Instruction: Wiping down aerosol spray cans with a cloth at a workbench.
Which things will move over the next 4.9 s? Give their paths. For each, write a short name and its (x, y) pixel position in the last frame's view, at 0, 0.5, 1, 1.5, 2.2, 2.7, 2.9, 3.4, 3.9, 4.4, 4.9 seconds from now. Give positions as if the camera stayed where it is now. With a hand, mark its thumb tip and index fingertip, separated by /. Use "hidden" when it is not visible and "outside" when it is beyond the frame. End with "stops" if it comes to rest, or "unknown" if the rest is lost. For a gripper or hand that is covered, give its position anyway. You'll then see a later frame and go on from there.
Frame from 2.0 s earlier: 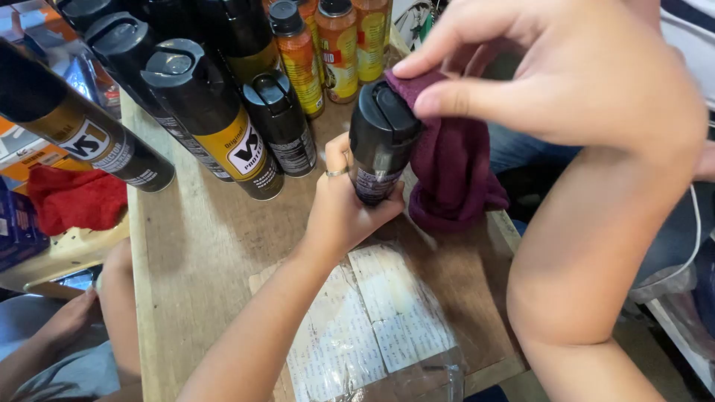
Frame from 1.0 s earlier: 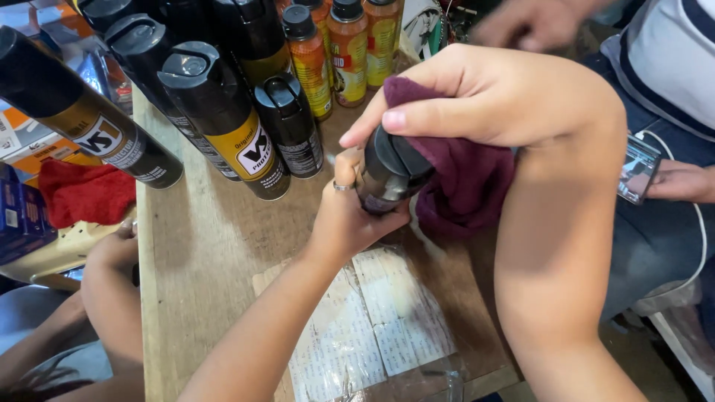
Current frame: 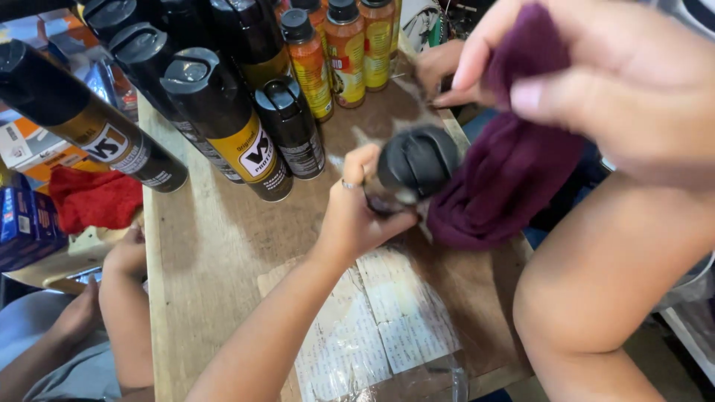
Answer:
black and gold VS1 spray can: (409, 170) (389, 155) (402, 181) (402, 185) (383, 186) (323, 157) (339, 153) (365, 138) (370, 149) (391, 140) (383, 139)
maroon cloth: (508, 162) (455, 181) (461, 206) (463, 202) (448, 194) (372, 173) (379, 164) (406, 141) (428, 164) (444, 147) (445, 147)
left hand: (411, 212)/(385, 152) (403, 196)/(371, 140) (406, 224)/(386, 147) (409, 221)/(390, 151) (411, 210)/(388, 146) (374, 190)/(362, 157) (379, 194)/(368, 163) (399, 190)/(368, 141) (395, 186)/(370, 140) (398, 196)/(363, 141) (397, 193)/(371, 139)
right hand: (537, 103)/(474, 82) (444, 118)/(432, 115) (459, 189)/(381, 159) (443, 157)/(392, 163) (398, 147)/(385, 156) (295, 111)/(268, 69) (317, 67)/(293, 69) (344, 18)/(327, 67) (422, 71)/(395, 87) (419, 36)/(413, 44) (425, 77)/(387, 35)

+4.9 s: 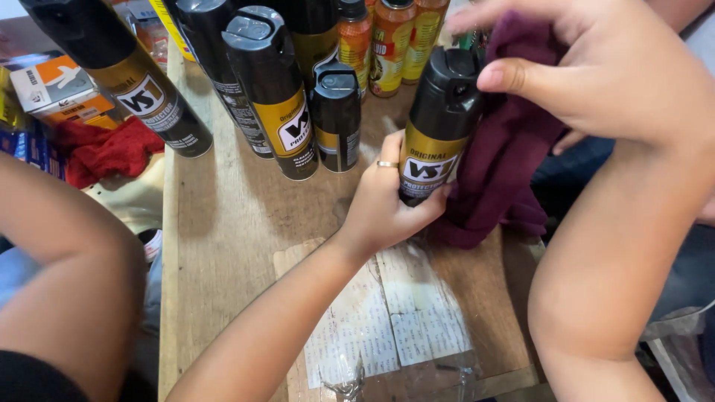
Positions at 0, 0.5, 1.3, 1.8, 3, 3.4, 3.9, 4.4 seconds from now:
black and gold VS1 spray can: (437, 134) (420, 146) (404, 158) (426, 170) (418, 165) (440, 179) (418, 167) (412, 152)
maroon cloth: (505, 151) (487, 154) (455, 162) (481, 154) (467, 168) (502, 161) (468, 145) (469, 145)
left hand: (443, 192)/(424, 133) (424, 173)/(427, 137) (418, 175)/(416, 146) (441, 200)/(438, 164) (436, 188)/(425, 171) (446, 211)/(440, 178) (432, 189)/(428, 152) (426, 173)/(413, 155)
right hand: (499, 75)/(465, 27) (461, 109)/(448, 55) (387, 86)/(396, 64) (441, 29)/(435, 68) (450, 71)/(407, 7) (469, 71)/(403, 39) outside/(471, 36) (449, 103)/(426, 30)

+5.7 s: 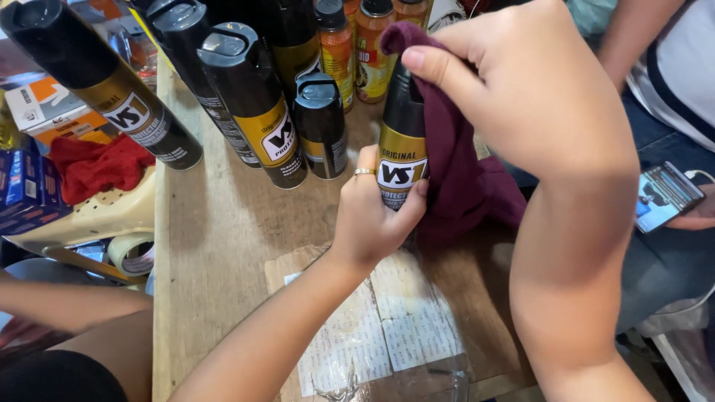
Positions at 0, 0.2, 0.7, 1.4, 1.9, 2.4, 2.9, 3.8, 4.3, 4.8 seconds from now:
black and gold VS1 spray can: (403, 147) (394, 151) (395, 157) (381, 157) (370, 156) (383, 149) (405, 143) (139, 41) (424, 135) (202, 39)
maroon cloth: (460, 162) (444, 163) (446, 156) (383, 66) (416, 165) (428, 176) (453, 146) (429, 195) (494, 117) (326, 181)
left hand: (419, 187)/(399, 156) (415, 177)/(392, 155) (413, 184)/(394, 156) (413, 178)/(382, 144) (396, 170)/(377, 148) (408, 174)/(370, 137) (417, 191)/(390, 147) (156, 95)/(215, 60) (395, 137)/(426, 139) (233, 102)/outside
right hand: (420, 54)/(442, 63) (404, 106)/(405, 28) (412, 131)/(430, 83) (386, 102)/outside (356, 118)/(377, 17) (363, 35)/(396, 4) outside (180, 256)/(229, 39) outside (311, 130)/(250, 3)

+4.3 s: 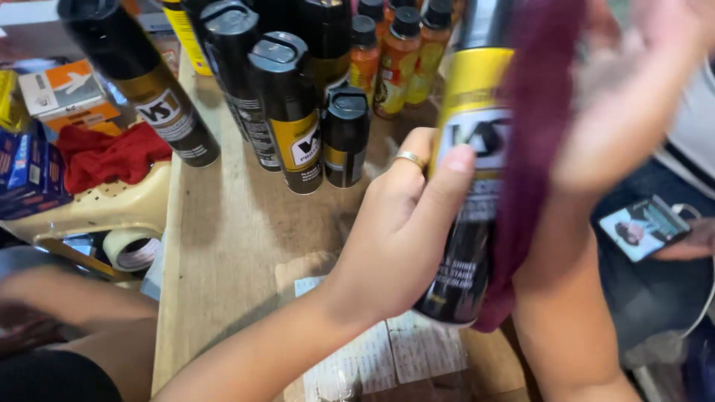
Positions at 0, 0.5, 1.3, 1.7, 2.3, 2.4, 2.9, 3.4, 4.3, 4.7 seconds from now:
black and gold VS1 spray can: (471, 156) (308, 51) (320, 40) (324, 62) (387, 44) (365, 53) (255, 6) (575, 27) outside (568, 101)
maroon cloth: (531, 145) (401, 192) (431, 297) (444, 286) (453, 270) (432, 257) (354, 288) (509, 225) (367, 252) (583, 245)
left hand: (462, 156)/(479, 161) (327, 110)/outside (337, 118)/outside (392, 137)/(270, 46) (443, 170)/outside (413, 157)/outside (209, 56)/outside (535, 271)/(552, 94) (296, 77)/outside (522, 209)/(533, 74)
right hand: (669, 36)/outside (392, 143)/(361, 23) (387, 202)/outside (414, 186)/(391, 9) (431, 140)/outside (409, 156)/outside (303, 218)/(286, 87) (627, 60)/outside (321, 267)/(342, 87) (702, 69)/outside

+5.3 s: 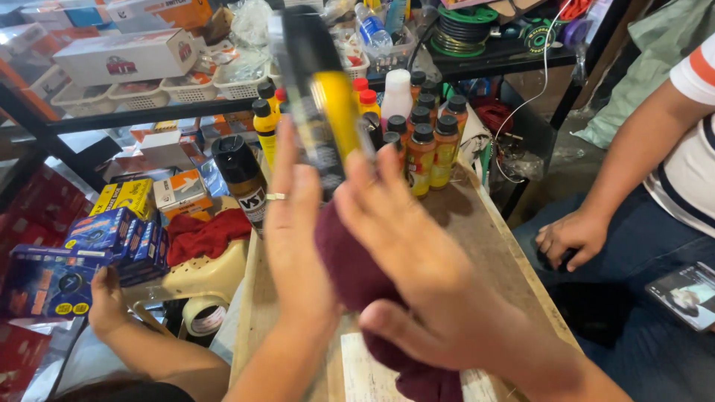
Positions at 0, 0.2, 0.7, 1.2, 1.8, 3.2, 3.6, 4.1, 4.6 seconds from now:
black and gold VS1 spray can: (326, 123) (399, 186) (339, 141) (278, 127) (365, 129) (388, 173) (282, 149) (308, 166) (471, 182)
maroon cloth: (360, 279) (429, 275) (372, 271) (342, 289) (400, 275) (424, 288) (337, 285) (367, 289) (460, 298)
left hand: (306, 176)/(291, 121) (385, 199)/(379, 137) (308, 168)/(315, 127) (246, 165)/(241, 105) (360, 202)/(332, 146) (391, 206)/(354, 135) (237, 165)/(291, 132) (271, 176)/(307, 162) (444, 277)/(430, 149)
right hand: (360, 312)/(344, 194) (438, 248)/(425, 123) (362, 321)/(351, 185) (361, 363)/(338, 222) (438, 247)/(383, 142) (419, 209)/(435, 114) (329, 283)/(337, 188) (359, 280)/(366, 175) (499, 211)/(575, 104)

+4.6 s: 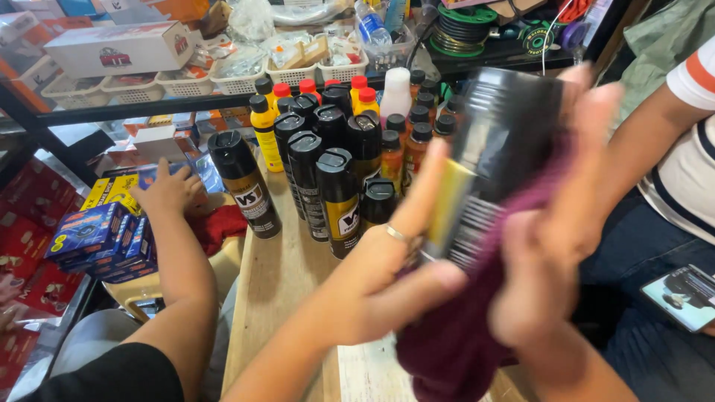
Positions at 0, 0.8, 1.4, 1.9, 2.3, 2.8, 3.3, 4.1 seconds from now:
black and gold VS1 spray can: (483, 184) (304, 152) (480, 208) (341, 155) (523, 222) (495, 194) (483, 239) (251, 168)
maroon cloth: (469, 301) (356, 278) (506, 287) (425, 313) (549, 282) (500, 293) (520, 290) (387, 332)
left hand: (452, 280)/(440, 149) (295, 163)/(278, 128) (496, 266)/(460, 177) (365, 206)/(291, 141) (509, 304)/(521, 214) (488, 251)/(505, 207) (474, 277)/(473, 180) (265, 165)/(205, 143)
right hand: (512, 214)/(590, 108) (348, 281)/(341, 188) (541, 136)/(539, 74) (398, 250)/(385, 151) (619, 125)/(614, 41) (608, 136)/(510, 110) (606, 135)/(488, 131) (353, 247)/(358, 187)

